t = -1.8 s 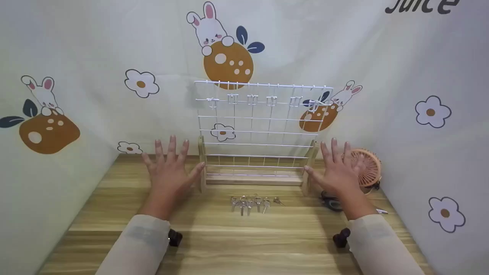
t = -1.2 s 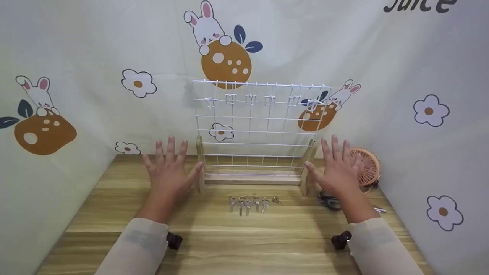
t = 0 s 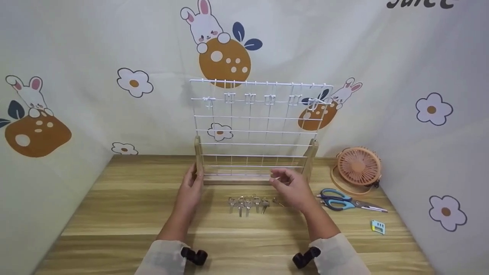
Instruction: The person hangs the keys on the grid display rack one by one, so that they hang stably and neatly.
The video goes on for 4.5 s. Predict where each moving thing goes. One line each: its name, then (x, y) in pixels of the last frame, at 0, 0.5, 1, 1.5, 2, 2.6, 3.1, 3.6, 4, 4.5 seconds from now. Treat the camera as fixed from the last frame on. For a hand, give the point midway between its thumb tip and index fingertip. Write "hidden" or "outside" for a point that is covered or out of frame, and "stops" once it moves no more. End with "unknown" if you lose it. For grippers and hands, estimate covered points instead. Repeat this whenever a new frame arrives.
small metal key on ring: (276, 201) (275, 200) (275, 197) (255, 178) (239, 157) (213, 116) (209, 111) stops
right hand: (267, 179) (271, 198) (272, 194) (252, 174) (235, 151) (205, 107) (200, 101) (204, 106) (224, 130) (259, 163)

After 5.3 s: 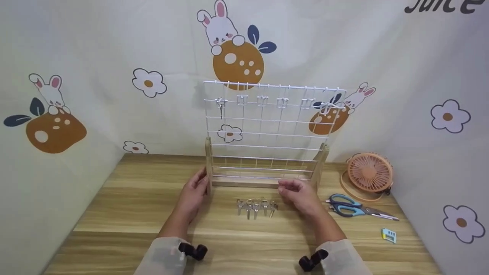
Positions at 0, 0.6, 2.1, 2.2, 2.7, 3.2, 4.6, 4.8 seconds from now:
brass-toned key on ring: (273, 209) (273, 208) (268, 184) (266, 179) (255, 134) (240, 114) (240, 108) (240, 108)
right hand: (276, 189) (272, 204) (267, 178) (266, 171) (254, 123) (242, 103) (265, 157) (269, 168)

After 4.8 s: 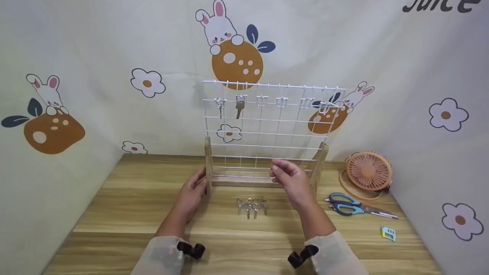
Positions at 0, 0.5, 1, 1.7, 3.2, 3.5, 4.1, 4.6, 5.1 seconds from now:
dark metal key on ring: (264, 205) (264, 205) (264, 205) (265, 207) (269, 147) (266, 122) (259, 113) (257, 110) (264, 106)
right hand: (269, 167) (265, 182) (261, 195) (257, 201) (270, 138) (268, 113) (265, 103) (263, 102) (262, 115)

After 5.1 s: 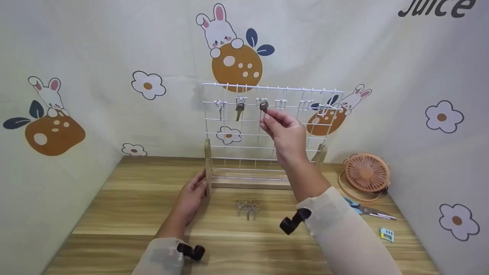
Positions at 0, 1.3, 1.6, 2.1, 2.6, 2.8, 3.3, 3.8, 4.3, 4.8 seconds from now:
silver key on ring: (255, 210) (255, 210) (255, 210) (255, 211) (255, 205) (256, 196) (260, 180) (274, 138) (278, 115) (280, 117)
right hand: (262, 117) (254, 191) (252, 199) (250, 205) (252, 197) (254, 191) (262, 171) (280, 128) (285, 105) (284, 108)

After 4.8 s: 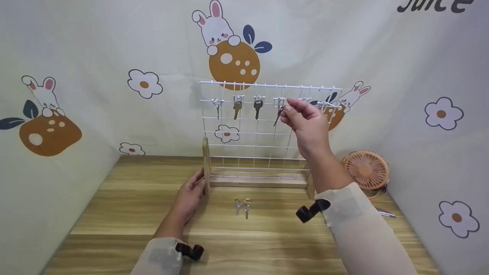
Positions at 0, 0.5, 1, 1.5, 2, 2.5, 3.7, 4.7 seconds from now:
silver key on ring: (247, 209) (247, 209) (247, 209) (247, 209) (247, 209) (247, 206) (279, 161) (301, 111)
right hand: (283, 106) (267, 143) (250, 176) (245, 195) (243, 203) (245, 200) (282, 151) (308, 103)

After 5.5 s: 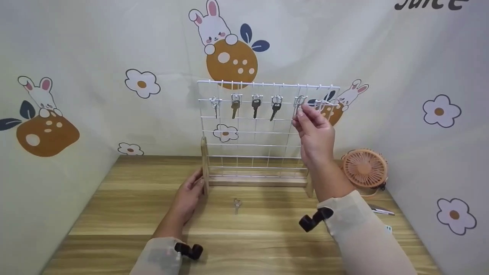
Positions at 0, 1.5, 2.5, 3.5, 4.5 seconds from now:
silver key on ring: (237, 206) (237, 206) (238, 208) (273, 170) (334, 118)
right hand: (296, 112) (236, 192) (232, 202) (274, 161) (337, 103)

